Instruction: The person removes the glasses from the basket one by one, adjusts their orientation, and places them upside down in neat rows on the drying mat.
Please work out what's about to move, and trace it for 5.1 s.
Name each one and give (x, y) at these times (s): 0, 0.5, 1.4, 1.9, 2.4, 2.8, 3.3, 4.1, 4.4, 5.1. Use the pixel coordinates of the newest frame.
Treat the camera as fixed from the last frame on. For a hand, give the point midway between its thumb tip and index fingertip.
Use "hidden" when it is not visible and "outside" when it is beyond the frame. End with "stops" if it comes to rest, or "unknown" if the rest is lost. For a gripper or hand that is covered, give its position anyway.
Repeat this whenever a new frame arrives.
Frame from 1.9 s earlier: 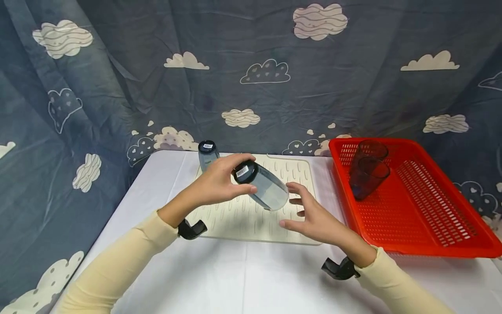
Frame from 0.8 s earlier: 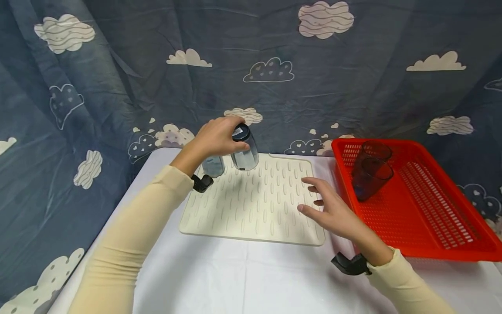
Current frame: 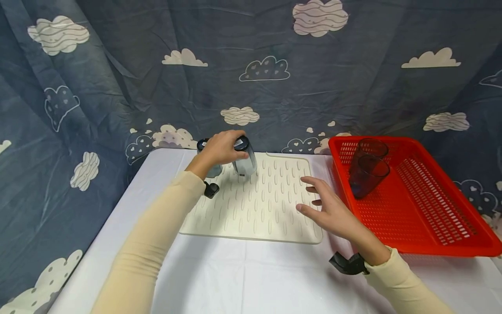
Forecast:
left hand: (255, 145) (255, 147) (259, 148) (258, 147) (259, 146) (256, 144) (255, 147) (249, 194) (251, 198) (249, 202)
right hand: (306, 192) (304, 194) (306, 194) (306, 195) (304, 196) (309, 194) (310, 193) (345, 192) (357, 186) (384, 163)

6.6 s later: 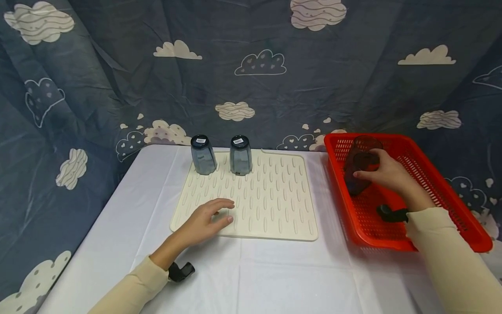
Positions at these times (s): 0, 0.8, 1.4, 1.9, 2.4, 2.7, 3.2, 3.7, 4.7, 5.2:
blue-gray drinking glass: (362, 174) (369, 174) (381, 155) (363, 144) (339, 149) (332, 155) (320, 164) (310, 179) (292, 196) (288, 198)
left hand: (241, 212) (230, 199) (223, 192) (224, 184) (257, 180) (266, 180) (274, 179) (281, 189) (278, 194) (272, 193)
right hand: (368, 162) (374, 161) (397, 145) (373, 131) (351, 137) (342, 145) (331, 155) (320, 170) (301, 193) (301, 195)

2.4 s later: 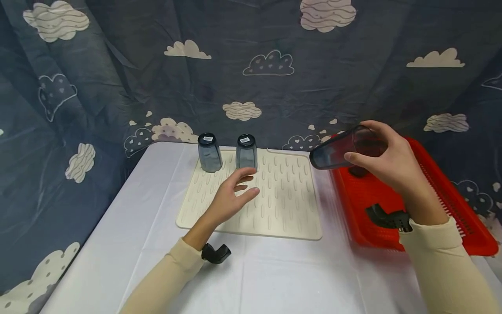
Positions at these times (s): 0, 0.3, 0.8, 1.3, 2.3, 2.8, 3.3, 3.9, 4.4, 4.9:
blue-gray drinking glass: (347, 149) (339, 155) (327, 164) (317, 178) (298, 195) (294, 197) (283, 196) (284, 185) (289, 181) (294, 170)
left hand: (263, 179) (272, 179) (280, 179) (287, 188) (284, 193) (278, 192) (272, 191) (269, 173) (275, 170) (287, 153)
right hand: (358, 138) (349, 145) (338, 155) (327, 170) (307, 193) (307, 195) (307, 198) (307, 192) (312, 189) (313, 182)

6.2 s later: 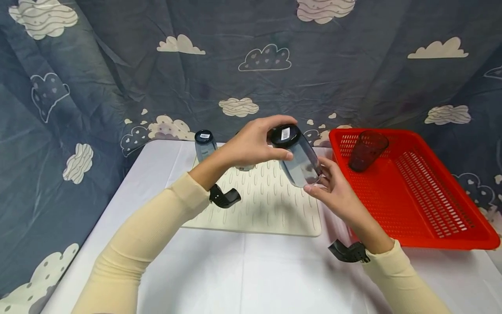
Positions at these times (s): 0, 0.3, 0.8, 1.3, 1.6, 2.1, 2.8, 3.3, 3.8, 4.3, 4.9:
blue-gray drinking glass: (296, 156) (289, 149) (282, 145) (285, 150) (285, 154) stops
left hand: (301, 140) (297, 134) (292, 131) (297, 138) (296, 141) (295, 144) (296, 143) (295, 142) (295, 143) (289, 159) (312, 169)
right hand: (316, 172) (318, 176) (319, 175) (317, 177) (326, 176) (348, 169) (359, 164) (357, 168) (353, 169) (352, 170) (359, 155)

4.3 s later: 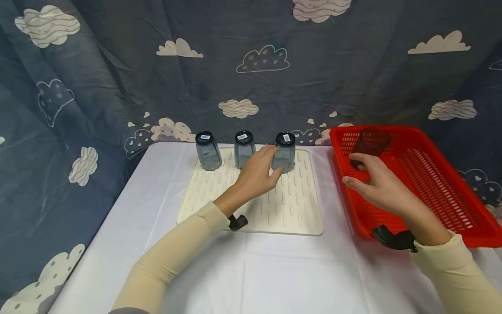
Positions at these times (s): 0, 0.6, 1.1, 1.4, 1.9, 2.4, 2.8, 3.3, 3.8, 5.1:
blue-gray drinking glass: (369, 147) (369, 147) (369, 147) (369, 147) (369, 147) (365, 148) (367, 151) (367, 152) (371, 140) (358, 129)
left hand: (288, 158) (311, 167) (319, 168) (322, 171) (324, 180) (330, 186) (327, 181) (323, 178) (318, 191) (256, 186)
right hand: (351, 168) (358, 152) (367, 137) (376, 129) (375, 132) (375, 138) (376, 141) (374, 143) (380, 128) (374, 119)

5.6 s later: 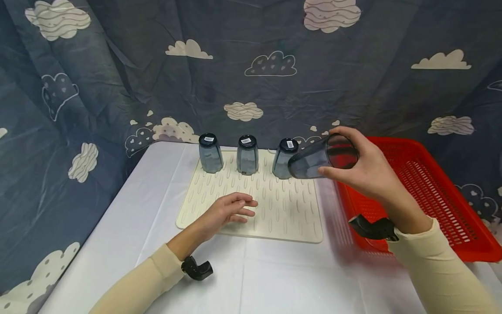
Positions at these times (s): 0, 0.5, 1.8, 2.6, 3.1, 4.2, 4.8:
blue-gray drinking glass: (322, 158) (284, 183) (266, 200) (260, 196) (239, 185) (197, 182) (200, 186)
left hand: (257, 200) (252, 208) (254, 205) (249, 190) (232, 178) (200, 170) (206, 175)
right hand: (329, 150) (294, 177) (281, 195) (281, 199) (277, 195) (313, 214) (319, 211)

